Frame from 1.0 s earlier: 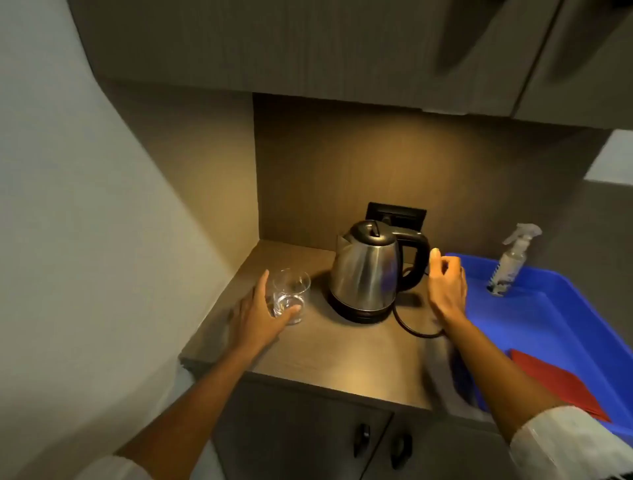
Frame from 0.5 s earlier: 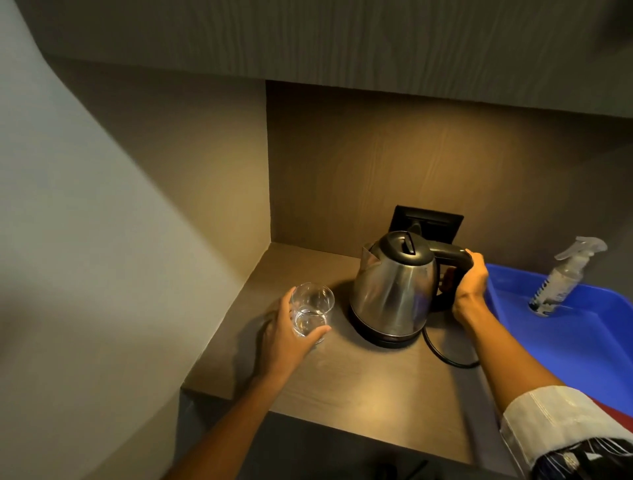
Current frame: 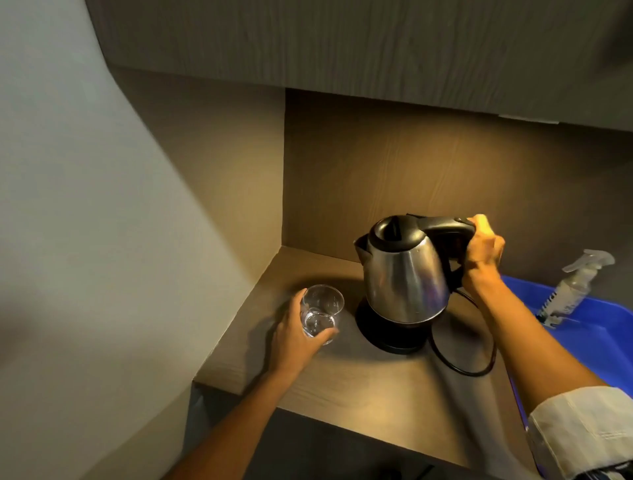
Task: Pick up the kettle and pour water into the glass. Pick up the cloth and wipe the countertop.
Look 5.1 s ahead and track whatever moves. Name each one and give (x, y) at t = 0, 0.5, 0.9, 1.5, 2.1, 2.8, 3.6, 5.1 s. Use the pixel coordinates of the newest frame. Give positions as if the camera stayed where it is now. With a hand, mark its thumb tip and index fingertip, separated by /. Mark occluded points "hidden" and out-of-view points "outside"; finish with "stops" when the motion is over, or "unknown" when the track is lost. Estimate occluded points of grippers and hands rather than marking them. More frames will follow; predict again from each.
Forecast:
stainless steel kettle: (405, 270) (406, 271) (400, 268) (389, 264) (406, 282) (404, 292) stops
red cloth: (618, 434) (618, 434) (618, 434) (618, 434) (618, 434) (618, 434) (626, 462) (370, 387)
left hand: (338, 331)/(302, 289) (337, 330)/(303, 289) (337, 331)/(303, 290) (338, 332)/(304, 288) (338, 331)/(303, 289) (338, 333)/(303, 288) (546, 401)/(547, 382) (340, 329)/(305, 290)
right hand: (471, 218)/(456, 231) (422, 190)/(428, 221) (391, 189)/(407, 221) (361, 192)/(387, 217) (436, 205)/(439, 236) (481, 268)/(464, 271) (599, 434)/outside (346, 392)/(359, 359)

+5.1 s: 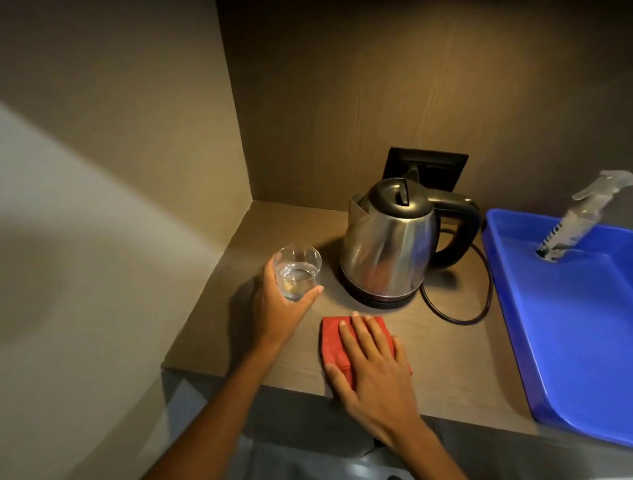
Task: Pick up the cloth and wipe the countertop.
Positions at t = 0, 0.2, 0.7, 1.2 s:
clear drinking glass: (297, 272) (277, 266) (227, 286) (296, 290)
red cloth: (358, 348) (337, 326) (286, 309) (387, 353)
left hand: (321, 292)/(278, 253) (305, 284)/(258, 248) (259, 302)/(204, 263) (323, 310)/(277, 268)
right hand: (331, 361)/(344, 321) (311, 333)/(324, 304) (257, 329)/(256, 298) (396, 335)/(418, 315)

